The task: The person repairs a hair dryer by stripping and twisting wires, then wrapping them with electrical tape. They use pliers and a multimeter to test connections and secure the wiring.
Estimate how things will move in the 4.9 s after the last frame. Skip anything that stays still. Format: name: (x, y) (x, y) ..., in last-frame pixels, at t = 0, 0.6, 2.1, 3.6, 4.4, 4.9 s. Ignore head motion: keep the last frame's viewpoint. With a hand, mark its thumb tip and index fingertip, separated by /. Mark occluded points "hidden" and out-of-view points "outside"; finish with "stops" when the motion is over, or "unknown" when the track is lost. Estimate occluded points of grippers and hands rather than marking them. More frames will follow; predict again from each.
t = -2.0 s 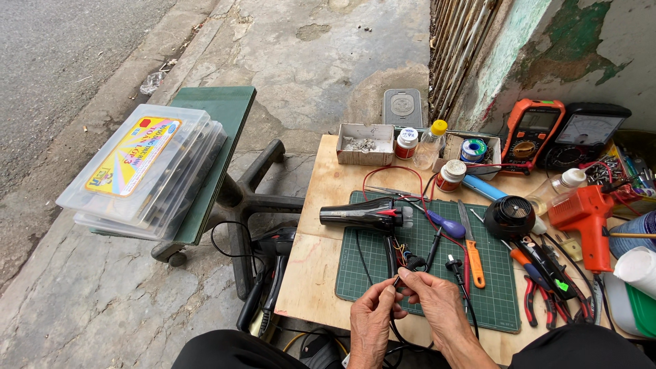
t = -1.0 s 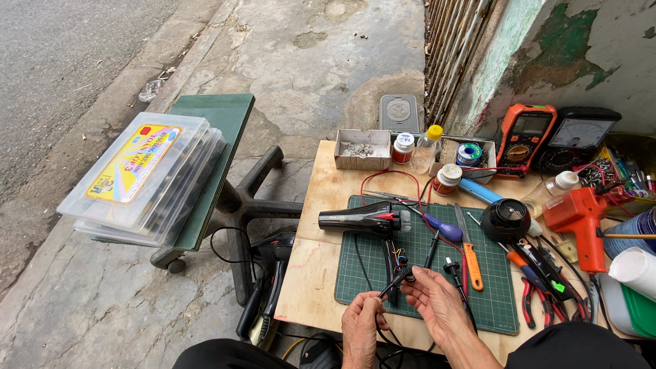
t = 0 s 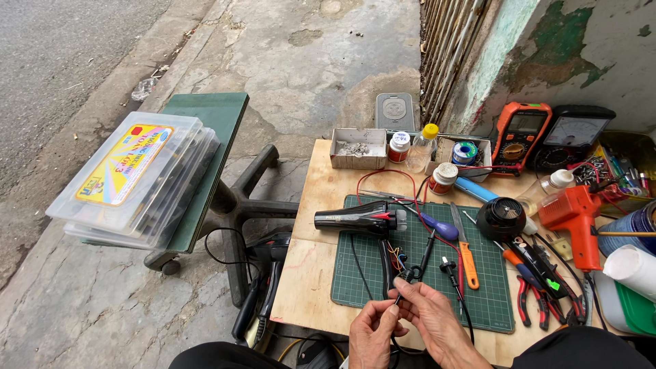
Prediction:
black power cord: (397, 302) (398, 305) (415, 285) (400, 280) (396, 287) (390, 292)
left hand: (395, 307)/(399, 305) (383, 278)/(399, 283) (411, 264)/(418, 263) (406, 246)/(413, 245) (405, 249)/(412, 253) (406, 244)/(414, 253)
right hand: (399, 282)/(398, 290) (390, 297)/(402, 312) (410, 290)/(411, 302) (414, 237)/(416, 243) (412, 239)/(414, 248) (425, 251)/(413, 253)

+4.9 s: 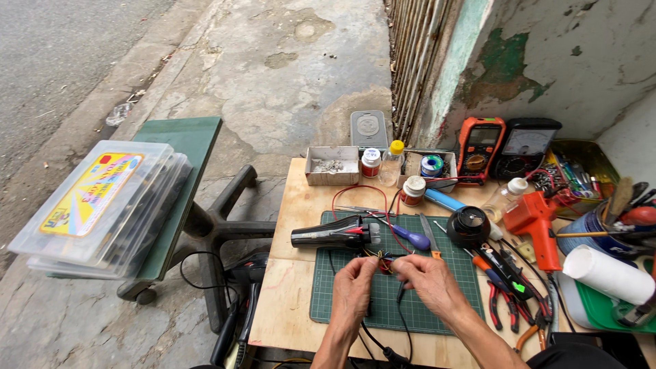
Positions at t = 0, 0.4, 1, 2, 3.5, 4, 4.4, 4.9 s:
black power cord: (365, 307) (367, 293) (368, 283) (405, 278) (393, 284) (402, 284) (435, 285) (436, 281)
left hand: (377, 259)/(385, 267) (361, 248)/(370, 262) (365, 250)/(373, 252) (410, 249)/(410, 241) (395, 265)/(398, 272) (406, 262)/(407, 265) (442, 261)/(444, 257) (441, 257)/(440, 256)
right hand: (396, 264)/(386, 267) (446, 277)/(450, 266) (433, 301)/(428, 273) (453, 294)/(466, 260) (408, 277)/(405, 252) (416, 275)/(412, 253) (514, 275)/(521, 258) (614, 315)/(638, 313)

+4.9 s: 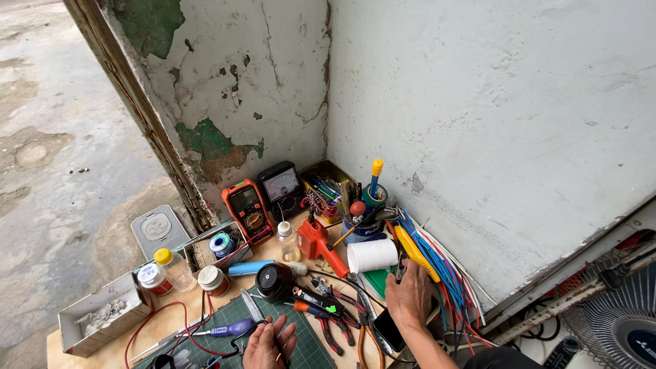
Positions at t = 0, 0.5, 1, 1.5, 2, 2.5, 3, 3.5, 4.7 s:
black power cord: (279, 348) (278, 350) (276, 356) (277, 356) outside outside outside outside outside
green utility knife: (401, 269) (402, 265) (390, 263) (370, 293) (263, 349) outside (237, 361) outside outside
yellow plastic tool: (415, 252) (419, 259) (423, 268) stops
left hand: (270, 323)/(272, 320) (269, 324)/(271, 321) (263, 328)/(269, 322) (264, 328)/(268, 322) (238, 352)/(247, 342) outside outside outside outside
right hand: (392, 276)/(402, 264) (390, 276)/(407, 265) (381, 270)/(392, 266) (366, 302)/(368, 298) (262, 365)/(257, 362) outside (242, 368)/(242, 356) outside outside

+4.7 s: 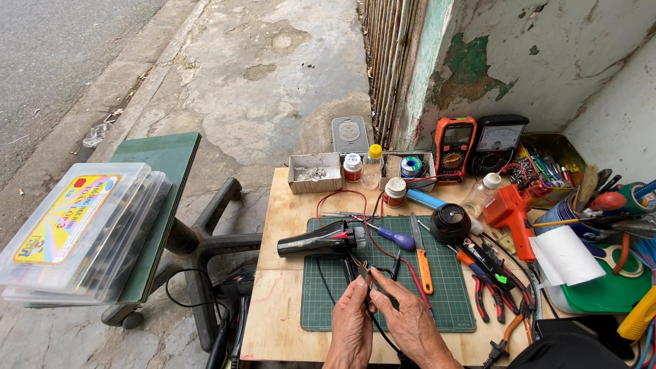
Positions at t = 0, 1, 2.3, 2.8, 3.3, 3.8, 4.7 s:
black power cord: (371, 313) (371, 318) (367, 319) (376, 320) (381, 320) (384, 320) (386, 320)
green utility knife: (383, 296) (397, 313) (397, 294) (402, 294) (400, 300) (399, 306) (404, 305)
left hand: (362, 281)/(370, 271) (362, 281)/(369, 275) (370, 296)/(374, 288) (375, 297)/(383, 289) (377, 289)/(381, 281) (382, 284)/(392, 278) (384, 286)/(392, 279)
right hand: (373, 294)/(371, 270) (384, 284)/(375, 267) (374, 274)/(376, 266) (377, 275)/(379, 267) (390, 291)/(385, 263) (388, 304)/(385, 272) (391, 299)/(387, 273)

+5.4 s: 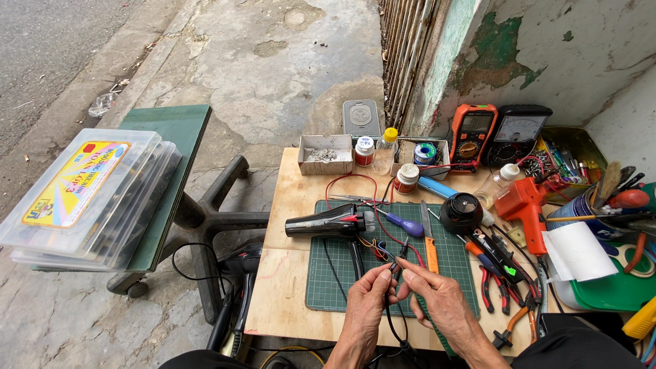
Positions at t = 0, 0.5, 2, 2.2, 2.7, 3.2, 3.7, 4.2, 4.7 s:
black power cord: (387, 305) (387, 307) (384, 308) (381, 308) (372, 299) (381, 294) (382, 293) (380, 299) (390, 302)
green utility knife: (421, 305) (413, 290) (417, 293) (428, 300) (404, 290) (400, 278) (399, 280) (406, 293) (419, 302)
left hand: (389, 272)/(396, 266) (387, 272)/(395, 265) (387, 271)/(396, 270) (381, 268)/(392, 264) (368, 271)/(379, 271) (368, 270)/(376, 275) (370, 274)/(378, 280) (374, 287)/(379, 287) (384, 297)/(387, 297)
right hand: (406, 275)/(395, 259) (400, 286)/(394, 258) (395, 286)/(393, 264) (413, 268)/(408, 250) (379, 250)/(370, 256) (364, 247)/(378, 261) (364, 250)/(381, 266) (375, 263)/(371, 273) (388, 263)/(389, 278)

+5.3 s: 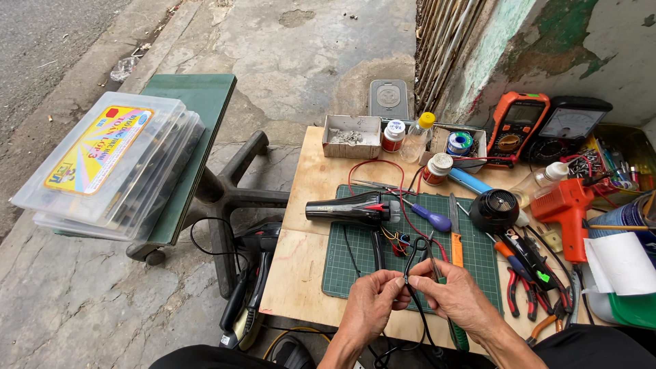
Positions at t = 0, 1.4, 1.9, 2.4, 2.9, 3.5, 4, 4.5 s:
black power cord: (415, 300) (421, 298) (423, 303) (428, 304) (428, 303) (416, 302) (408, 301) (410, 302)
green utility knife: (448, 307) (452, 307) (455, 305) (463, 310) (463, 310) (449, 298) stops
left hand: (402, 278)/(409, 283) (408, 275)/(414, 283) (415, 283)/(416, 287) (417, 280)/(424, 287) (419, 279)/(424, 287) (408, 278)/(413, 281) (413, 282)/(408, 279) (415, 282)/(422, 282)
right hand: (411, 278)/(410, 281) (417, 276)/(412, 282) (420, 284)/(424, 291) (430, 284)/(429, 288) (428, 283)/(429, 289) (417, 255)/(415, 276) (417, 253)/(421, 266) (412, 253)/(422, 268)

